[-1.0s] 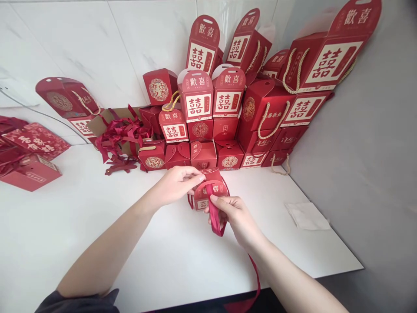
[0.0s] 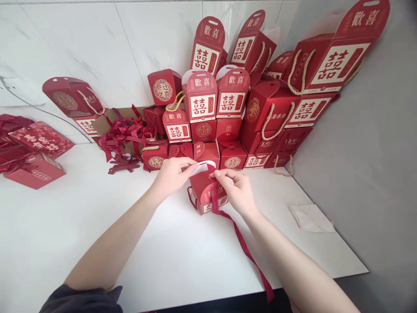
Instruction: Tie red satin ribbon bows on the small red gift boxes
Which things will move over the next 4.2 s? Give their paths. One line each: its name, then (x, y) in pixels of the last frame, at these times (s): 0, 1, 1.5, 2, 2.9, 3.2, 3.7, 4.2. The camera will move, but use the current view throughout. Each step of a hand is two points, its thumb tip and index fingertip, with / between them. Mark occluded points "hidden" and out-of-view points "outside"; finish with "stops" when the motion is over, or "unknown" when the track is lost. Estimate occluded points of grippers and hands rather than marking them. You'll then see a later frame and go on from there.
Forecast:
small red gift box: (207, 191) (208, 194) (207, 195) (199, 197) (204, 198) (207, 200) (207, 200) (208, 203)
red satin ribbon: (231, 221) (224, 208) (219, 196) (193, 181) (204, 184) (208, 190) (203, 186) (207, 186)
left hand: (199, 166)/(201, 169) (185, 149)/(184, 152) (149, 128)/(148, 137) (125, 132)/(123, 139) (195, 189)/(186, 194) (192, 199)/(181, 199) (172, 187)/(163, 192) (192, 142)/(188, 133)
right hand: (216, 171)/(211, 178) (225, 167)/(224, 174) (222, 218)/(222, 211) (243, 185)/(242, 198) (216, 186)/(222, 194) (215, 189)/(225, 192) (250, 160)/(251, 161) (247, 123)/(265, 104)

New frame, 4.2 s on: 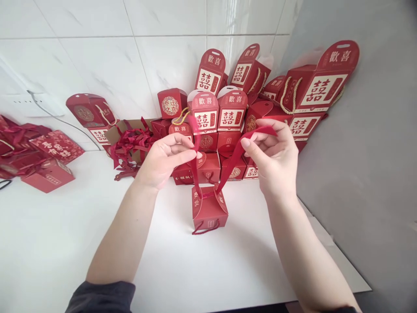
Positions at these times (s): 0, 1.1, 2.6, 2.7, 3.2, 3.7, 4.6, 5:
small red gift box: (209, 209) (208, 206) (220, 214) stops
red satin ribbon: (208, 194) (211, 174) (226, 164) (227, 164) (223, 189) (218, 188) (208, 209) (198, 210)
left hand: (196, 154)/(193, 147) (219, 166)/(212, 172) (219, 211)/(225, 206) (220, 209)/(226, 206) (221, 208)/(223, 209) (221, 208)/(221, 208) (222, 203)/(222, 209) unknown
right hand: (243, 140)/(259, 124) (214, 156)/(213, 159) (229, 143)/(235, 151) (229, 143)/(235, 150) (229, 191)/(228, 199) (220, 199)/(213, 197) (191, 220)/(190, 232) (213, 194)/(211, 201)

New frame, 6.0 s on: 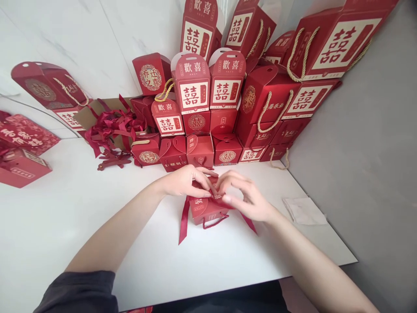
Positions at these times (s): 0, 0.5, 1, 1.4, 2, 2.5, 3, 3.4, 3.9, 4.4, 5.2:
small red gift box: (209, 204) (211, 199) (214, 198) (215, 198) (216, 197) (215, 197) (214, 196) (212, 198) (209, 199) (208, 199) (212, 201)
red satin ribbon: (207, 195) (215, 198) (214, 199) (214, 197) (224, 183) (219, 186) (216, 189) (215, 191) stops
left hand: (211, 197)/(213, 199) (212, 186)/(215, 187) (214, 187)/(219, 187) (212, 187)/(220, 185) (212, 187)/(221, 185) (216, 191)/(212, 181) (208, 191)/(197, 195) (207, 193)/(196, 197) (196, 195)/(186, 198) (193, 198)/(188, 202) (205, 191)/(192, 192)
right hand: (220, 198)/(219, 197) (220, 186)/(213, 187) (223, 187)/(219, 179) (224, 185)/(219, 180) (231, 189)/(222, 176) (227, 179)/(228, 186) (230, 181)/(241, 192) (231, 182)/(238, 197) (239, 197)/(239, 202) (230, 194)/(236, 204) (226, 187)/(224, 190)

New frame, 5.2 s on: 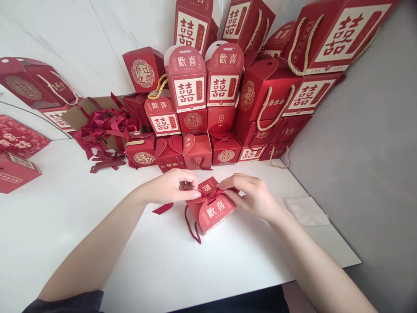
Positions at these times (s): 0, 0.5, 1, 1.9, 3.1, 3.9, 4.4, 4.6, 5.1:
small red gift box: (210, 205) (207, 201) (199, 200) (221, 203) (220, 208) (215, 207) (213, 205) (212, 204) (210, 208)
red satin ribbon: (210, 196) (204, 193) (201, 192) (219, 194) (218, 201) (213, 199) stops
left hand: (202, 195)/(189, 196) (194, 201)/(176, 197) (193, 198)/(178, 200) (209, 199)/(222, 193) (214, 207)/(201, 206) (208, 210)/(195, 212) (200, 203)/(191, 208) (191, 207)/(187, 211) (202, 198)/(203, 201)
right hand: (225, 189)/(223, 193) (243, 182)/(238, 190) (228, 177)/(226, 186) (233, 188)/(231, 183) (227, 193)/(225, 190) (226, 193)/(217, 188) (228, 188)/(240, 198) (229, 187)/(241, 197) (229, 191)/(235, 201)

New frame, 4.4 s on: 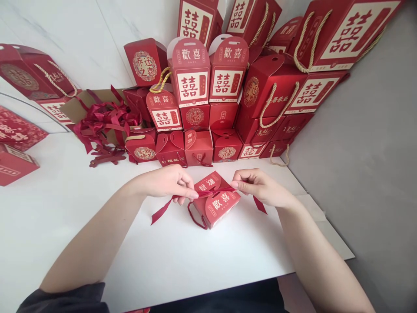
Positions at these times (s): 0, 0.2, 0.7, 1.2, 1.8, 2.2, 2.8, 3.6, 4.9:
small red gift box: (214, 200) (213, 199) (211, 202) (210, 203) (209, 203) (208, 203) (208, 202) (206, 204) (211, 198)
red satin ribbon: (212, 192) (211, 192) (213, 192) (212, 188) (207, 189) (206, 189) (207, 187) (200, 195) (208, 187)
left hand: (201, 197)/(192, 203) (193, 202)/(188, 205) (204, 192)/(205, 196) (213, 195)/(218, 186) (213, 193)/(212, 190) (214, 193)/(207, 193) (211, 190)/(205, 186) (209, 186)/(197, 185) (207, 184)/(208, 183)
right hand: (229, 183)/(240, 194) (231, 182)/(242, 192) (230, 186)/(236, 196) (228, 190)/(219, 189) (214, 185)/(214, 183) (212, 183)/(215, 187) (217, 180)/(217, 186) (217, 191)/(212, 196) (215, 187)/(214, 185)

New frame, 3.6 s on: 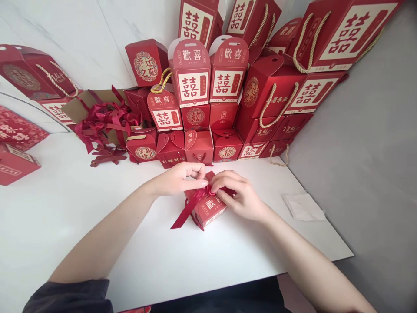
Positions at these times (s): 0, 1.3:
red satin ribbon: (201, 194) (208, 186)
left hand: (210, 185)/(197, 184) (208, 183)/(208, 182)
right hand: (218, 190)/(213, 195) (215, 186)/(214, 184)

